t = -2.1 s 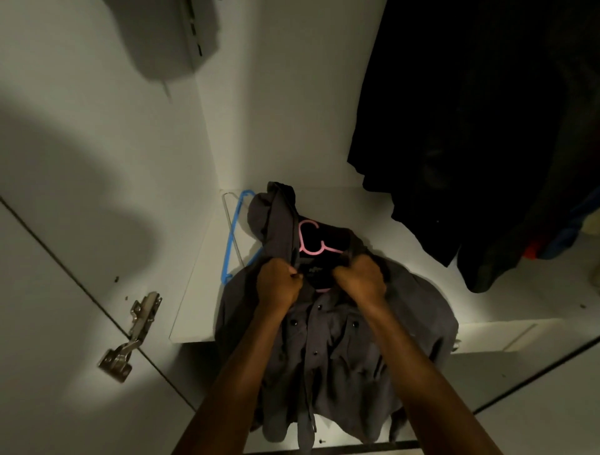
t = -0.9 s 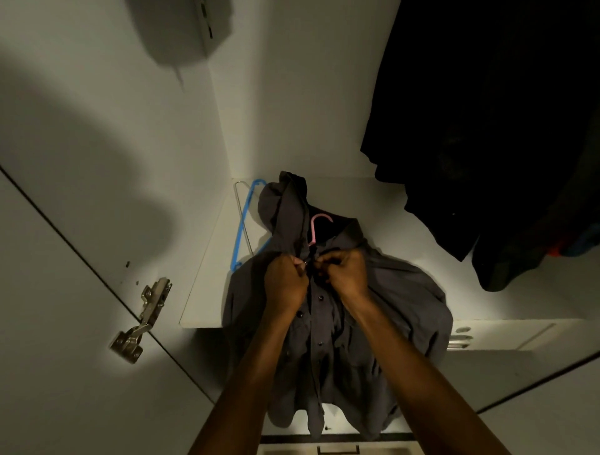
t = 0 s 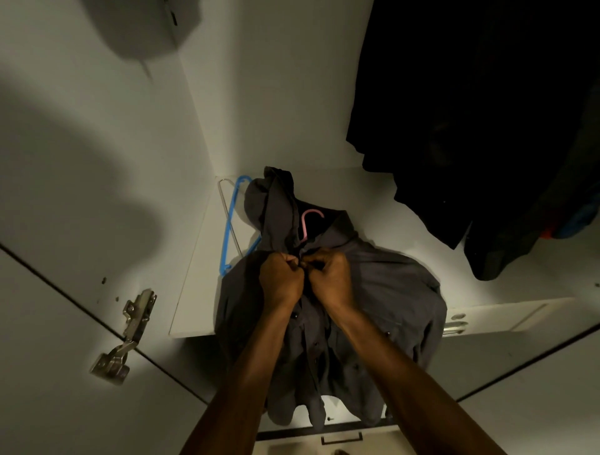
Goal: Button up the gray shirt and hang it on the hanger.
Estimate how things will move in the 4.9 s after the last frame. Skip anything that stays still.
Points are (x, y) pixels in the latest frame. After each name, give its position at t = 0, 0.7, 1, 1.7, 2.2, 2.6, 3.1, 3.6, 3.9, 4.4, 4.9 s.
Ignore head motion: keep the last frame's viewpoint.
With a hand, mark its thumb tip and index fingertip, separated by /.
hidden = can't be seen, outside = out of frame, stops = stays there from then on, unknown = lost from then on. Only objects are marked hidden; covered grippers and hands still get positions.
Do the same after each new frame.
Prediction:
gray hooded shirt: (323, 328) (325, 322) (330, 314) (340, 311) (334, 326) (339, 282) (347, 235) (426, 205) (467, 228) (566, 160) outside
pink plastic hanger: (306, 225) (311, 221) (312, 214) (319, 178) (326, 156) (328, 28) outside outside hidden hidden hidden
left hand: (290, 266)/(293, 264) (312, 224)/(299, 225) (309, 218)/(302, 231) (310, 145)/(298, 177) (269, 227)/(266, 224) (244, 130)/(239, 131) (247, 27)/(217, 1) outside outside outside outside
right hand: (306, 267)/(299, 264) (329, 258)/(357, 247) (352, 254)/(366, 257) (385, 217)/(407, 231) (392, 205)/(405, 213) (422, 97)/(461, 137) outside outside unknown

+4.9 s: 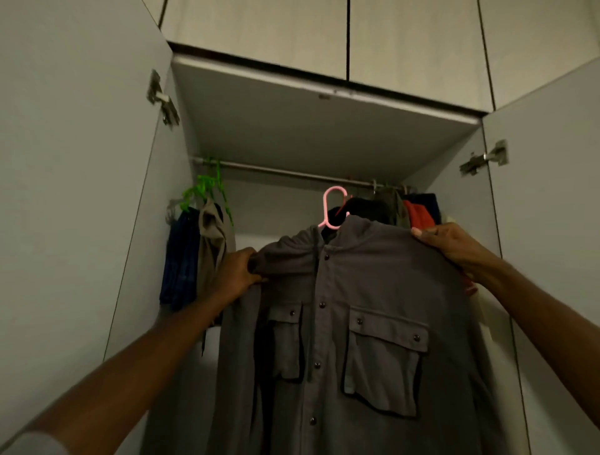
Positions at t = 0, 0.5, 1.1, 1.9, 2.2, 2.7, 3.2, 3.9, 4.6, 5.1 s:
gray hooded shirt: (337, 352) (328, 301) (326, 273) (345, 276) (347, 278) (343, 312) (349, 341) (347, 330) stops
pink plastic hanger: (326, 209) (312, 203) (311, 194) (328, 193) (327, 193) (328, 193) (328, 193) (328, 193) hidden hidden
left hand: (269, 279)/(259, 268) (262, 254)/(262, 260) (269, 235)/(268, 239) (309, 225)/(305, 220) (326, 203)/(327, 204) (331, 234)/(321, 226) (325, 309)/(296, 301) outside outside unknown
right hand: (410, 232)/(411, 247) (360, 199)/(378, 213) (345, 190)/(366, 192) (351, 194)/(363, 203) (354, 195)/(364, 204) (357, 219)/(373, 216) (362, 287)/(390, 260) outside/(363, 426) outside unknown

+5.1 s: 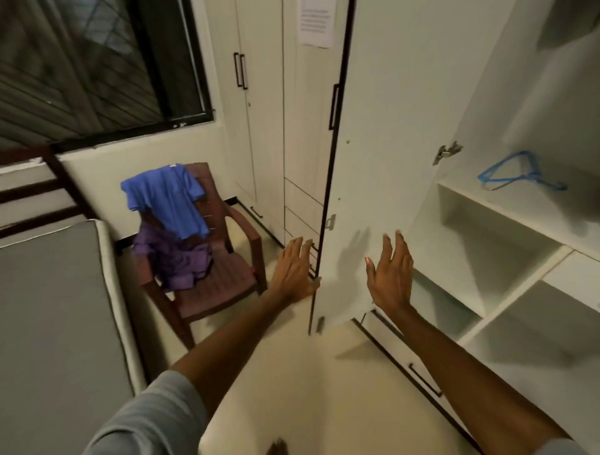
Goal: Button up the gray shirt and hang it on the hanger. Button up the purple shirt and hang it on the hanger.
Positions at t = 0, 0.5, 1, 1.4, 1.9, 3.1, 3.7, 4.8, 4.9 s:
purple button-up shirt: (173, 255) (173, 255) (173, 255) (173, 255) (165, 259) (165, 245) (240, 259) (439, 311) (445, 307)
left hand: (324, 279)/(308, 240) (222, 284)/(198, 251) (158, 268)/(139, 243) (147, 249)/(130, 238) (132, 231)/(126, 246) (134, 199)/(138, 202) (219, 247)/(228, 243) (457, 228)/(465, 255) (465, 221)/(473, 248)
right hand: (369, 260)/(385, 240) (249, 260)/(261, 239) (182, 237)/(196, 218) (166, 238)/(177, 217) (152, 237)/(153, 230) (150, 206)/(148, 209) (230, 204)/(221, 197) (440, 337)/(466, 336) (452, 337)/(471, 326)

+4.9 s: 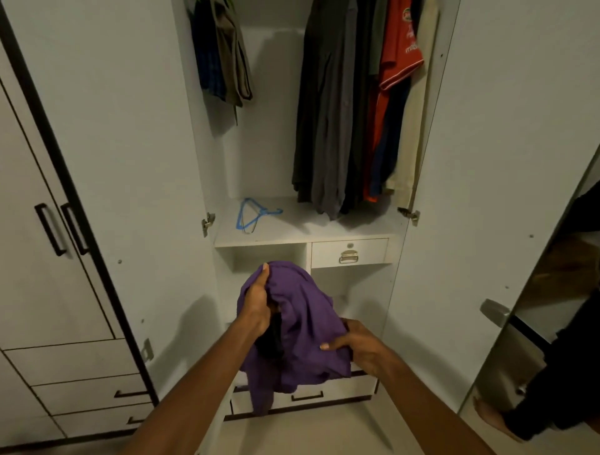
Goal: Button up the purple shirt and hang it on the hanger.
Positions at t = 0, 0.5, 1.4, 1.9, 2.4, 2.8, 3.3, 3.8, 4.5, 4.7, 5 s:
purple button-up shirt: (292, 328) (281, 281) (289, 246) (294, 232) (299, 200) (296, 225) (297, 251) (293, 260) (293, 263) (290, 263) (286, 264)
left hand: (270, 264)/(285, 277) (278, 237)/(282, 244) (278, 197)/(282, 199) (270, 192)/(264, 195) (269, 133)/(273, 139) (262, 157)/(256, 173) (264, 197)/(255, 213) (272, 208)/(269, 207) (282, 221)/(283, 217) stops
right hand: (320, 344)/(320, 326) (314, 236)/(312, 237) (283, 213)/(287, 201) (300, 176)/(294, 175) (303, 119)/(304, 123) (317, 159)/(317, 162) (309, 191)/(313, 195) (304, 209)/(304, 206) (291, 218)/(291, 220) (287, 217)/(289, 222) (288, 217)/(286, 219)

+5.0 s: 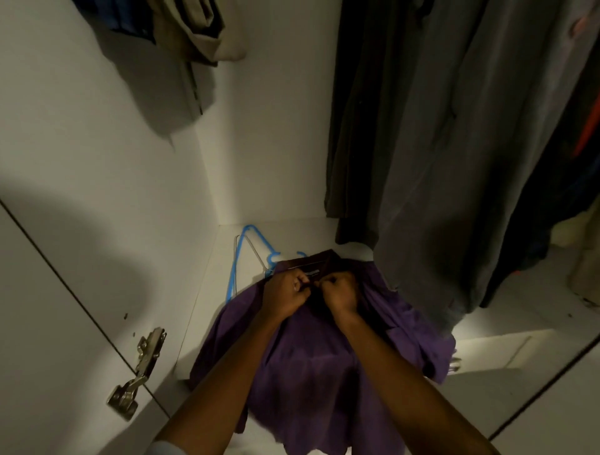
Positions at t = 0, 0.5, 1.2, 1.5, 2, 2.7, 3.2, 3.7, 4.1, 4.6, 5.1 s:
purple button-up shirt: (319, 366) (316, 360) (309, 358) (304, 357) (309, 351) (307, 354) (307, 353) (310, 353) (314, 359) stops
left hand: (309, 289)/(307, 284) (304, 287)/(301, 282) (290, 289)/(289, 283) (293, 288)/(292, 287) (297, 290)/(292, 281) (293, 288)/(287, 278) (294, 290)/(290, 281) (279, 280)/(286, 281) (266, 275)/(264, 291) (275, 279)/(264, 286) (280, 283)/(276, 292)
right hand: (321, 285)/(318, 290) (305, 287)/(303, 285) (297, 287)/(291, 287) (295, 285)/(296, 286) (300, 287)/(295, 286) (295, 282)/(295, 283) (298, 284)/(298, 280) (316, 276)/(313, 283) (311, 254)/(313, 256) (294, 257)/(295, 250) (274, 269)/(278, 265)

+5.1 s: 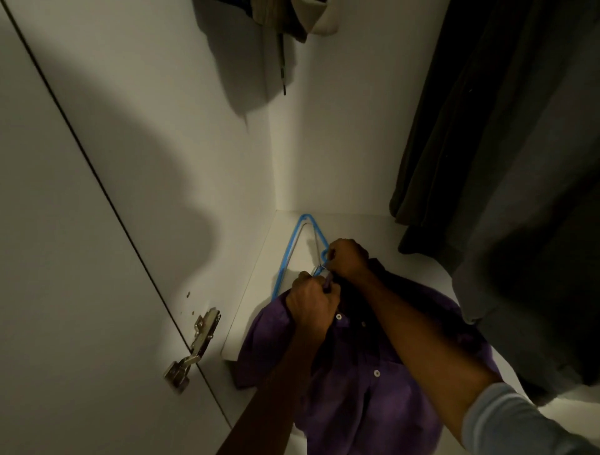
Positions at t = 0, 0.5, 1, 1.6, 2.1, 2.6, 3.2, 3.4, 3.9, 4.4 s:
purple button-up shirt: (364, 375) (364, 374) (362, 368) (362, 374) (361, 375) (360, 373) (368, 369) (371, 365) (363, 360) (359, 368)
blue plastic hanger: (303, 251) (307, 249) (312, 251) (311, 249) (305, 252) (326, 252) stops
thin metal wire hanger: (315, 253) (315, 253) (315, 253) (315, 253) (311, 262) (328, 228) (357, 218) (356, 236) (365, 281) (377, 290)
left hand: (332, 283)/(326, 292) (333, 281)/(326, 289) (331, 280)/(314, 280) (324, 277)/(317, 282) (327, 280)/(323, 291) (324, 275)/(321, 284) (309, 258)/(303, 276) (316, 248)/(314, 263) (309, 238)/(309, 235) (296, 252)/(297, 248)
right hand: (326, 266)/(331, 263) (348, 253)/(344, 252) (354, 253)/(358, 247) (332, 257)/(341, 257) (329, 260)/(337, 255) (344, 236)/(343, 239) (378, 214)/(371, 217) (374, 227)/(367, 231) (399, 250)/(396, 255) (416, 254)/(426, 256)

